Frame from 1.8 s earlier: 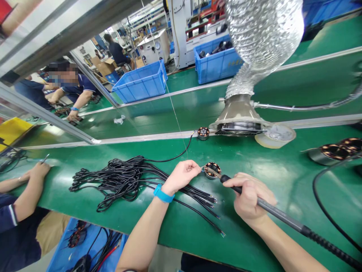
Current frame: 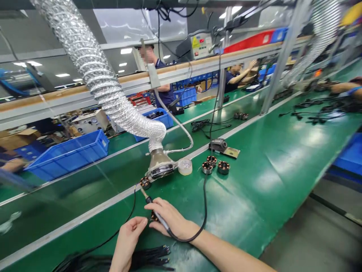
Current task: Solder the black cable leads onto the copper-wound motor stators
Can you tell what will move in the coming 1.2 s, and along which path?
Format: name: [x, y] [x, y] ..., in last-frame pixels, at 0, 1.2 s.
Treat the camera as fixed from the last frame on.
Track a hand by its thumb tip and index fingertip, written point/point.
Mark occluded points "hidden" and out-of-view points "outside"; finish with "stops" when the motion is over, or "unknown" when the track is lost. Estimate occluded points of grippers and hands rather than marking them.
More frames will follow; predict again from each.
copper-wound motor stator: [154, 215] [144, 203]
left hand: [151, 216]/[150, 221] [141, 191]/[143, 195]
right hand: [154, 225]/[147, 207] [150, 212]/[144, 201]

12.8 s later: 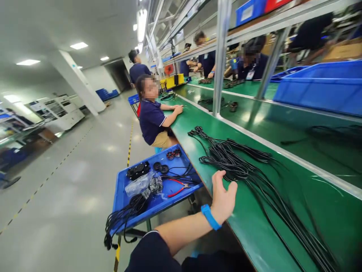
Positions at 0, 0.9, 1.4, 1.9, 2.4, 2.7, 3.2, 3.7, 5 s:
black figure-eight plastic housing: [161, 168] [162, 168] [162, 145] hidden hidden hidden hidden hidden hidden
left hand: [242, 188]/[234, 177] [166, 166]/[165, 163] [167, 148]/[165, 147] outside unknown

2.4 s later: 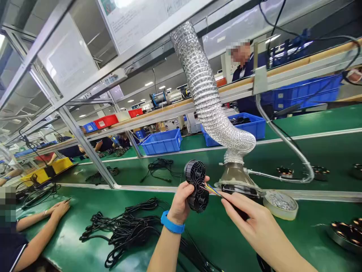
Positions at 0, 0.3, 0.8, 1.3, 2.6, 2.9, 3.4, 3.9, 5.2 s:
black figure-eight plastic housing: [197, 185] [195, 186] [194, 187] [195, 187] [195, 188] [201, 192] [202, 190] [208, 196] [231, 205]
black cable with colored leads: [243, 215] [239, 218] [237, 222] [237, 218] [233, 219] [235, 219] [238, 221] [262, 271] [260, 258]
left hand: [195, 186]/[205, 180] [195, 184]/[204, 180] [195, 186]/[204, 180] [195, 186]/[204, 182] [196, 188]/[205, 184] [203, 196]/[210, 187] [201, 194]/[208, 187] [211, 203]/[213, 198] [200, 197]/[197, 196]
right hand: [223, 203]/[214, 191] [224, 206]/[215, 191] [223, 210]/[212, 197] [224, 209]/[213, 195] [224, 208]/[212, 196] [223, 207]/[213, 199] [225, 207]/[218, 206] [221, 208]/[209, 200] [222, 219]/[216, 224]

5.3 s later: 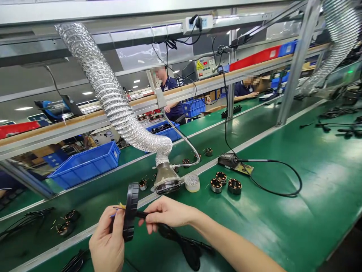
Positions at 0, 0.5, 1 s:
black figure-eight plastic housing: [131, 212] [144, 201] [132, 222]
black cable with colored leads: [173, 236] [181, 237] [155, 239]
left hand: [124, 210]/[124, 209] [136, 205]/[142, 202] [135, 209]/[136, 206]
right hand: [144, 222]/[142, 229] [149, 209]/[148, 220] [147, 207]/[141, 194]

